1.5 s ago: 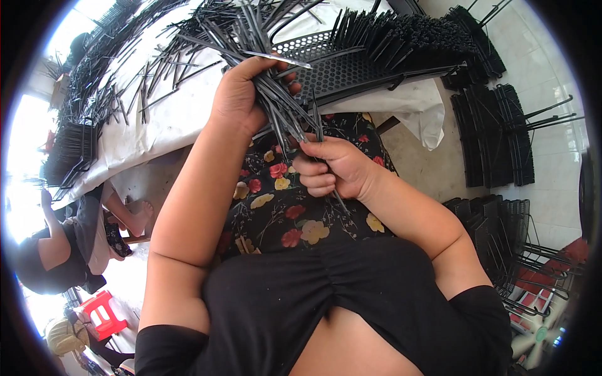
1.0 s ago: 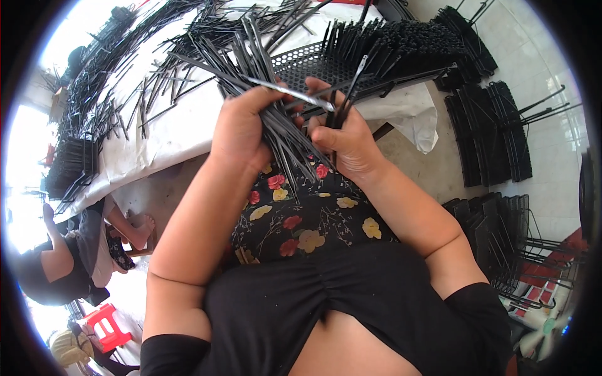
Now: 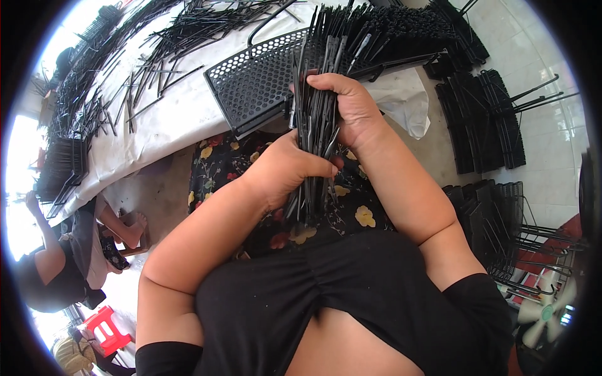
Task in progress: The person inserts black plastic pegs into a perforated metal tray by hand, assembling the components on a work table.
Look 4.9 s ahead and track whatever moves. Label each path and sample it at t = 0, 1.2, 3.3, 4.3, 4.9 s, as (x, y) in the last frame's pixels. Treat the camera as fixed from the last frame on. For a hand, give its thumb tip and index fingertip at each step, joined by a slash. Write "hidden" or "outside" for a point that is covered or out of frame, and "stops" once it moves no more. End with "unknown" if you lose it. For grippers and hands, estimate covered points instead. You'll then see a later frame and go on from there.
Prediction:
large bundle of black plastic pegs: (317, 127) (341, 132) (265, 137) (269, 147) (277, 176)
left hand: (332, 169)/(335, 148) (343, 189)/(331, 160) (302, 180)/(272, 143) (299, 188)/(275, 143) (298, 220)/(292, 192)
right hand: (309, 81)/(298, 80) (343, 87)/(315, 78) (260, 150)/(254, 121) (245, 157)/(233, 127) (250, 161)/(252, 151)

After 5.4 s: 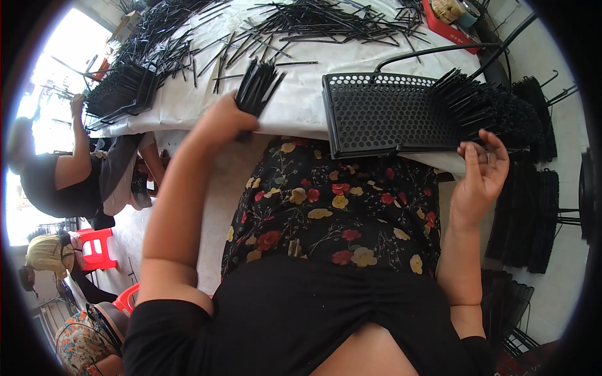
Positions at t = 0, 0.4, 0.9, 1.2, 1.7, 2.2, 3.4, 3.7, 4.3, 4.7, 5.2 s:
large bundle of black plastic pegs: (254, 94) (242, 51) (244, 59) (254, 50) (367, 208) (354, 163) (343, 170) (339, 171) (338, 174) (334, 172) (328, 166)
left hand: (255, 122)/(252, 112) (229, 72)/(226, 64) (229, 74)/(229, 73) (278, 70)/(268, 75) (359, 246)/(361, 234) (360, 188)/(372, 179) (351, 202)/(362, 187) (343, 200)/(360, 187) (341, 195)/(354, 186) (344, 195)/(353, 189) (346, 196)/(350, 189)
right hand: (469, 148)/(489, 133) (474, 156)/(477, 149) (483, 157)/(489, 145) (466, 167)/(484, 148) (363, 189)/(374, 179) (374, 158)/(369, 159) (356, 171)/(354, 163) (355, 172)/(353, 164) (349, 164)/(348, 160) (346, 166)/(346, 151) (365, 167)/(363, 145)

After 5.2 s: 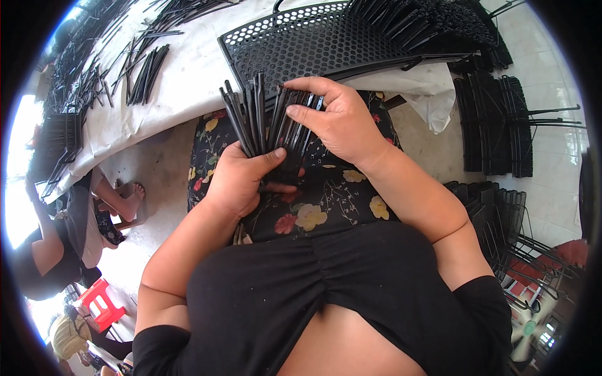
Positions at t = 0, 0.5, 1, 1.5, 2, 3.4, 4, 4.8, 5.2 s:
large bundle of black plastic pegs: (252, 127) (249, 127) (248, 123) (231, 120) (232, 117) (239, 120) (239, 119) (241, 120) (247, 122)
small bunch of black plastic pegs: (293, 132) (297, 131) (303, 128) (435, 36) (425, 37) (415, 36) (407, 36) (396, 27) (383, 17)
left hand: (282, 150)/(286, 141) (282, 147)/(280, 135) (278, 147)/(278, 133) (262, 139)/(266, 136) (262, 139)/(265, 137) (265, 139)/(268, 138) (266, 140)/(267, 137) (267, 142)/(267, 138) (271, 142)/(273, 140)
right hand: (292, 112)/(282, 90) (298, 106)/(287, 91) (300, 100)/(287, 86) (458, 32)/(459, 20) (443, 34)/(444, 26) (432, 34)/(432, 26) (421, 30)/(416, 21) (414, 21)/(414, 10) (397, 13)/outside

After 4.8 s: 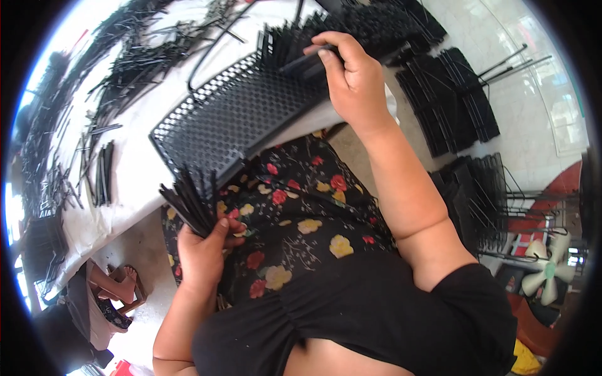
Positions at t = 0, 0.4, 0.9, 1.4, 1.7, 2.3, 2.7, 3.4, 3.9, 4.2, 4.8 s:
large bundle of black plastic pegs: (195, 205) (200, 206) (199, 206) (196, 204) (197, 204) (221, 203) (220, 208) (210, 213) (211, 211) (199, 212) (158, 193)
small bunch of black plastic pegs: (306, 66) (291, 58) (305, 56) (326, 63) (331, 68) hidden hidden hidden hidden hidden hidden
small bunch of black plastic pegs: hidden hidden hidden hidden hidden hidden hidden (248, 198) (250, 199) (246, 173) (280, 57)
left hand: (224, 219)/(223, 214) (227, 218)/(228, 215) (226, 217)/(228, 216) (228, 217)/(227, 212) (227, 218)/(228, 216) (237, 214)/(247, 196) (235, 224)/(250, 198) (244, 224)/(246, 214) (241, 222)/(243, 213) (230, 220)/(233, 211) (188, 190)/(187, 185)
right hand: (322, 51)/(318, 39) (304, 48)/(293, 29) (318, 40)/(324, 33) (338, 50)/(344, 40) (348, 59)/(357, 54) (232, 187)/(231, 191) (229, 189)/(228, 188) (237, 180)/(222, 155) (242, 177)/(231, 168) (249, 133)/(240, 134) (292, 45)/(293, 37)

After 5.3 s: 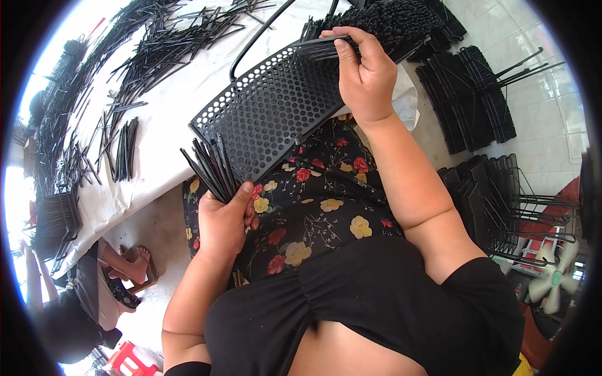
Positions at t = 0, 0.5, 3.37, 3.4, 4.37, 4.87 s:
large bundle of black plastic pegs: (216, 174) (220, 175) (226, 173) stops
small bunch of black plastic pegs: (320, 48) (324, 47) (314, 43) (314, 43) (302, 55) (310, 43)
right hand: (336, 40)/(336, 33) (341, 36)/(339, 30) (322, 12)/(329, 7) (325, 13)/(332, 9) (308, 32)/(310, 31) (315, 1)/(322, 1)

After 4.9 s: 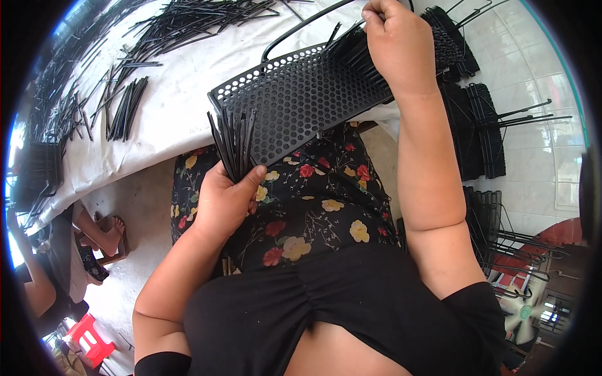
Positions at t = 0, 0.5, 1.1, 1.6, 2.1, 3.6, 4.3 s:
large bundle of black plastic pegs: (235, 150) (235, 150) (230, 153) (268, 170) (269, 178) (268, 176) (265, 182)
left hand: (264, 168)/(256, 173) (262, 167)/(255, 174) (255, 168)/(265, 171) (279, 183)/(289, 178) (279, 184)/(289, 179) (272, 193)/(284, 184) (264, 195)/(274, 182)
right hand: (370, 10)/(375, 12) (364, 7)/(369, 8) (309, 138)/(304, 128) (283, 166)/(278, 168) (292, 154)/(281, 164) (277, 172)/(271, 170) (268, 175)/(262, 171)

